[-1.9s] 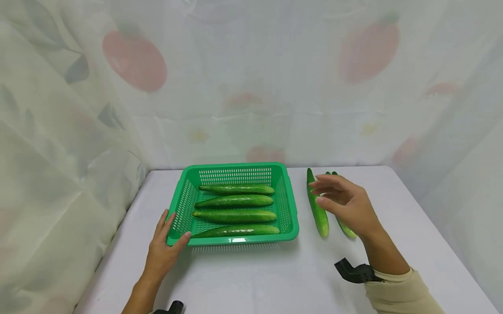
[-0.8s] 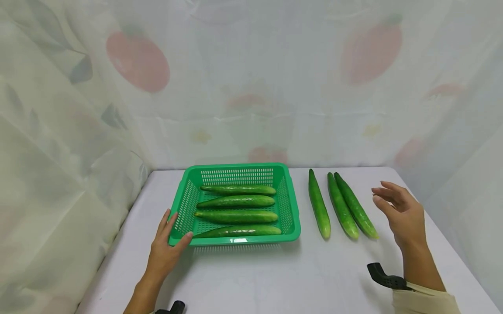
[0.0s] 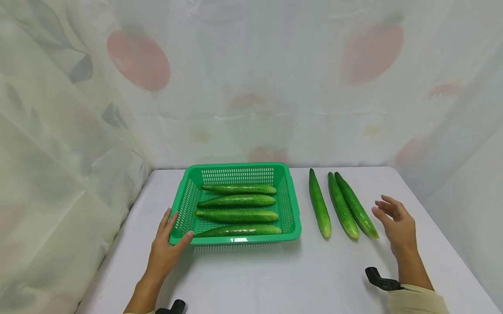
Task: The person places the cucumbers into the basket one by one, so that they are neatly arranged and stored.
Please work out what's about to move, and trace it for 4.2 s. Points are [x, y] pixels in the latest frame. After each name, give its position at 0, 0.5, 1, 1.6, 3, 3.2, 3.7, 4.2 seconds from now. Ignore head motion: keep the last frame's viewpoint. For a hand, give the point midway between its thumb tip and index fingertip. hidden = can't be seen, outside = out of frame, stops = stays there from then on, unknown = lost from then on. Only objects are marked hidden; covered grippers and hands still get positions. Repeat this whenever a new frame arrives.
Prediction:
green cucumber: [356, 206] [356, 206] [356, 206] [356, 205] [372, 193] [372, 191] [366, 185] [349, 181]
right hand: [374, 202] [365, 212] [362, 215] [362, 215] [384, 208] [386, 206] [382, 202] [367, 195]

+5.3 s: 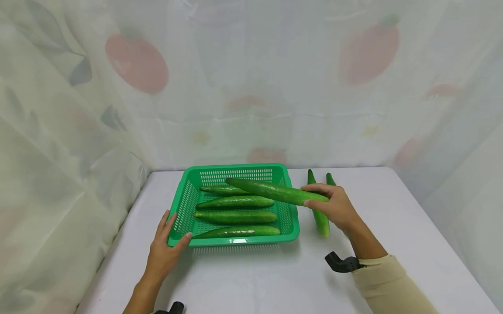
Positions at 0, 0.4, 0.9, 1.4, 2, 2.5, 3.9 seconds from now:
green cucumber: [277, 193] [257, 201] [242, 212] [237, 216] [234, 218] stops
right hand: [299, 197] [277, 201] [261, 208] [252, 211] [247, 214] [244, 216] [244, 211]

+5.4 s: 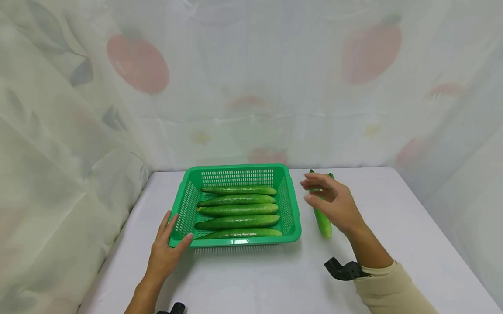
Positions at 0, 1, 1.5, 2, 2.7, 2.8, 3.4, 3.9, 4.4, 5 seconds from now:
green cucumber: [342, 207] [342, 207] [342, 207] [342, 206] [345, 205] [346, 202] [346, 181] [335, 175] [321, 168] [289, 167]
right hand: [301, 187] [354, 196] [349, 206] [342, 213] [350, 212] [352, 210] [357, 192] [349, 185] [338, 177] [307, 172]

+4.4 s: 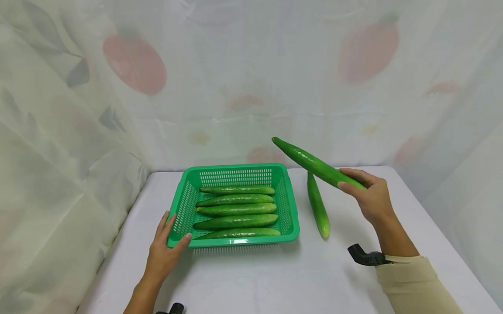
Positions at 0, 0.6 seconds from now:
green cucumber: [319, 167] [287, 167]
right hand: [335, 177] [305, 172]

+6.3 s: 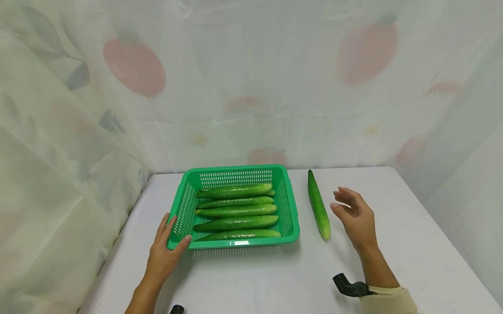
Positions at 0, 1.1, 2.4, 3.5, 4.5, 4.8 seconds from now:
green cucumber: [317, 205] [317, 205] [328, 201] [321, 182] [271, 177] [256, 185]
right hand: [330, 197] [316, 210] [337, 209] [336, 189] [290, 178] [276, 181]

